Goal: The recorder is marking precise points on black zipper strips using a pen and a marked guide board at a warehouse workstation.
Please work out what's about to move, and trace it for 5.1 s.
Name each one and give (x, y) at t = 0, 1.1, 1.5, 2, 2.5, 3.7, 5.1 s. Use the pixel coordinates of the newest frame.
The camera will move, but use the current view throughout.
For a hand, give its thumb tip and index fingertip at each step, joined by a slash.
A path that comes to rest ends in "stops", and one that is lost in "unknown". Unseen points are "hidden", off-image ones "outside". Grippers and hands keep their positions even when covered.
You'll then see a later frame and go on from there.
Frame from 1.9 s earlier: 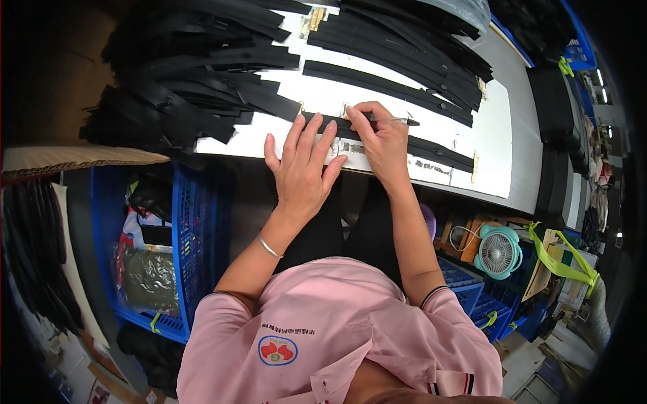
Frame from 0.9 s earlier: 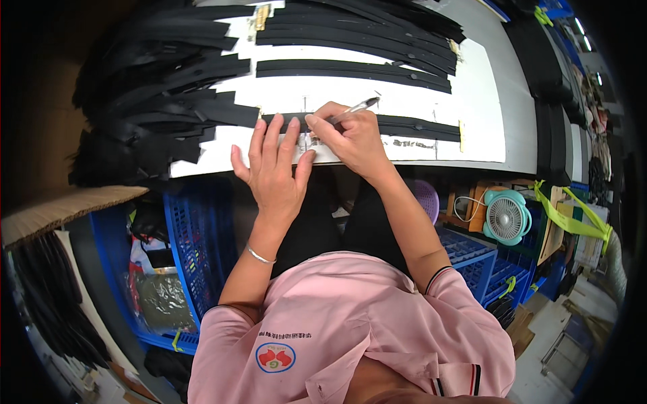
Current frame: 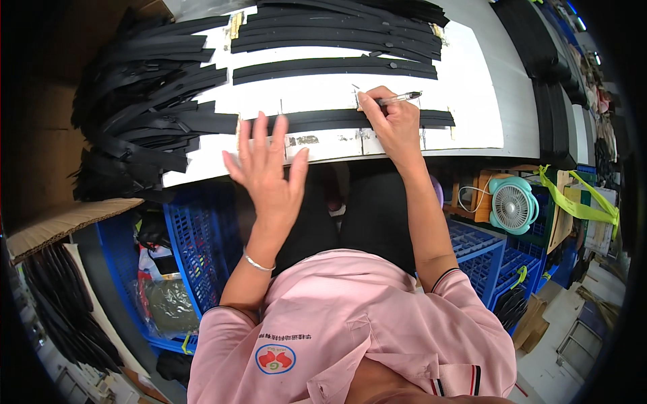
clear pen with black cap: (390, 100) (418, 113) (449, 108) (437, 109) (438, 111) (461, 122) (443, 129)
black zipper strip: (346, 119) (346, 119) (346, 119) (346, 119) (346, 119) (358, 97) (359, 78)
left hand: (304, 151)/(289, 122) (343, 127)/(341, 122) (371, 126)/(370, 119) (408, 124)/(408, 117) (407, 124)/(407, 117) (384, 126)/(383, 99) (395, 122)/(398, 105)
right hand: (361, 96)/(364, 105) (387, 109)/(382, 117) (426, 98)/(420, 105) (419, 100)/(417, 106) (418, 108)/(418, 116) (450, 108)/(442, 111) (436, 94)/(445, 80)

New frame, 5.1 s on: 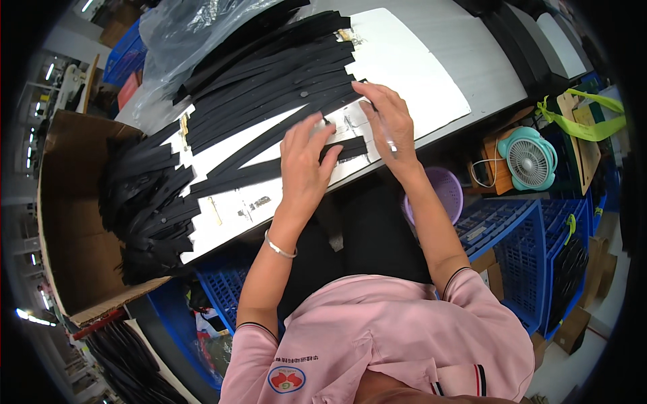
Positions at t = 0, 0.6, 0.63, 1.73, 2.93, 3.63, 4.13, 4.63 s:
clear pen with black cap: (385, 131) (388, 171) (389, 169) (397, 127) (381, 109) (388, 192) (412, 165) (419, 163)
black zipper strip: (288, 126) (296, 164) (297, 164) (299, 166) (299, 166) (294, 131) (289, 122) (289, 122)
black zipper strip: (258, 173) (276, 183) (276, 183) (276, 183) (276, 183) (270, 170) (300, 166) (297, 168)
left hand: (338, 149)/(334, 131) (347, 156)/(341, 150) (347, 156)/(342, 149) (350, 156)/(347, 143) (353, 155)/(347, 143) (344, 132)/(340, 114) (332, 186)/(317, 154) (278, 215)/(250, 191)
right hand: (362, 102)/(362, 84) (374, 150)/(373, 130) (376, 149)/(374, 129) (364, 130)/(364, 132) (354, 113)/(356, 120) (369, 166)/(364, 147) (392, 141)/(385, 122) (401, 135)/(395, 119)

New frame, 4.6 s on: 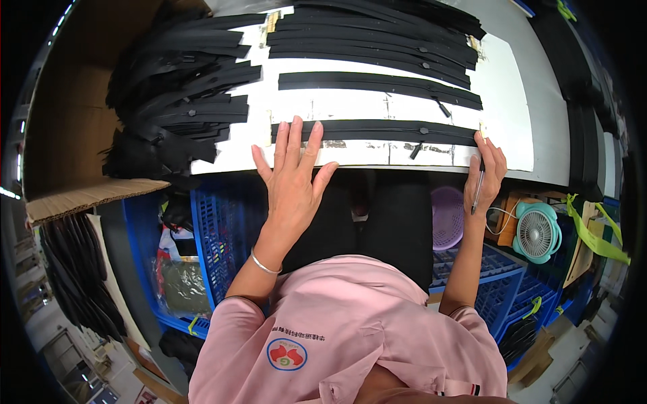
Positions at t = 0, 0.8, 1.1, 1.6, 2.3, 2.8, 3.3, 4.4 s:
clear pen with black cap: (478, 187) (374, 114) (359, 110) (358, 114) (433, 116) (422, 113) (422, 115) (492, 129)
left hand: (332, 165)/(316, 126) (336, 156)/(313, 120) (336, 156)/(306, 119) (336, 157)/(305, 119) (334, 155)/(304, 121) (328, 155)/(301, 119) (378, 140)/(377, 130) (376, 138)/(376, 130)
right hand: (475, 154)/(480, 139) (333, 112)/(330, 111) (322, 111)/(325, 112) (321, 116)/(324, 119) (391, 102)/(384, 113) (396, 104)/(398, 117) (396, 104)/(397, 116) (468, 113)/(458, 122)

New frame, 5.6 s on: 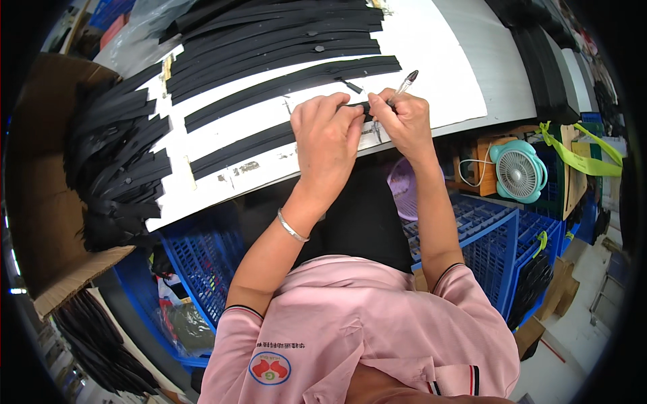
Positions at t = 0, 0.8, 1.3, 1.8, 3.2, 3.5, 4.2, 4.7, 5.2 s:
clear pen with black cap: (397, 94) (440, 102) (433, 95) (414, 120) (309, 129) (268, 126) (267, 135) (339, 108) (339, 103)
black zipper strip: (291, 81) (260, 19) (271, 27) stops
black zipper strip: (291, 131) (264, 29) (271, 47) stops
black zipper strip: hidden hidden hidden (201, 146) (294, 130) stops
left hand: (360, 121)/(357, 112) (319, 11)/outside (170, 133)/(166, 109) (280, 130)/(276, 113) (261, 180)/(222, 155) (266, 180)/(226, 154) (266, 180)/(226, 154) (261, 180)/(225, 155) (260, 180)/(221, 154)
right hand: (373, 97)/(375, 107) (407, 92)/(398, 103) (400, 87)/(391, 97) (387, 92)/(385, 77) (266, 128)/(263, 131) (236, 137)/(240, 134) (236, 150)/(242, 151) (296, 110)/(297, 120) (305, 105)/(310, 113)

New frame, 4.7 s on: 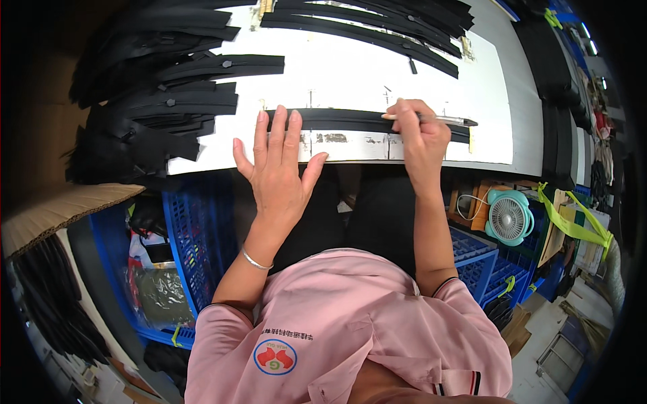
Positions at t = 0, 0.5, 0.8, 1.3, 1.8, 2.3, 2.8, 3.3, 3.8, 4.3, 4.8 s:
clear pen with black cap: (432, 119) (423, 113) (419, 116) (417, 119) (484, 126) (469, 125) (464, 127) (455, 128) (483, 142) (480, 134) (474, 147)
black zipper strip: (374, 121) (374, 121) (374, 121) (374, 121) (374, 121) (374, 121) (374, 121) (374, 121) (383, 97) (379, 72) (379, 72)
black zipper strip: (197, 68) (197, 68) (197, 68) (197, 68) (197, 68) (197, 68) (197, 68) (197, 68) (197, 68) (246, 84) (300, 107)
left hand: (322, 155)/(296, 117) (322, 156)/(296, 114) (376, 157)/(367, 120) (369, 155)/(369, 126) (366, 154)/(365, 128) (432, 135)/(433, 126) (428, 135)/(429, 127) (424, 134)/(427, 126) (412, 125)/(411, 99) (235, 74)/(237, 54) (382, 125)/(378, 104)
right hand: (395, 104)/(386, 113) (396, 103)/(392, 111) (394, 104)/(391, 112) (391, 112)/(390, 125) (463, 112)/(451, 119) (452, 112)/(442, 118) (446, 114)/(439, 118) (443, 119)/(439, 133) (464, 123)/(453, 130) (462, 117)/(451, 119) (461, 119)/(463, 103)

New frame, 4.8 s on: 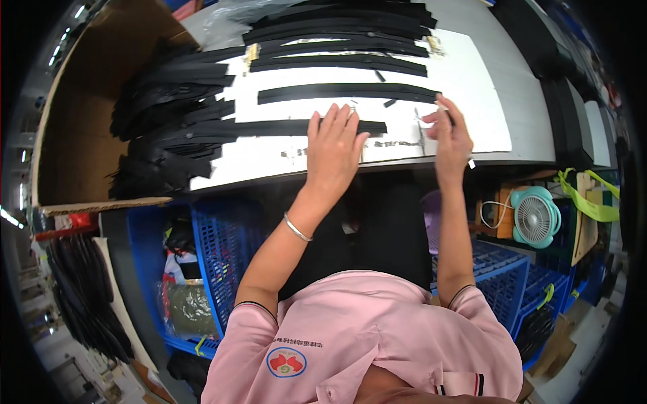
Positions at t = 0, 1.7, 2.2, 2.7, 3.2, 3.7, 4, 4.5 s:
clear pen with black cap: (458, 139) (331, 122) (327, 126) (355, 125) (398, 113) (395, 116) (390, 119) (444, 119)
black zipper strip: (278, 128) (355, 134) stops
left hand: (362, 135)/(356, 118) (324, 170)/(292, 137) (323, 170)/(291, 137) (322, 170)/(290, 138) (337, 171)/(301, 132) (370, 173)/(349, 135) (368, 173)/(349, 136) (363, 175)/(346, 137)
right hand: (437, 114)/(437, 99) (300, 126)/(304, 129) (300, 135)/(301, 138) (322, 129)/(321, 138) (371, 110)/(369, 121) (367, 113)/(367, 123) (366, 122)/(368, 133) (413, 115)/(404, 125)

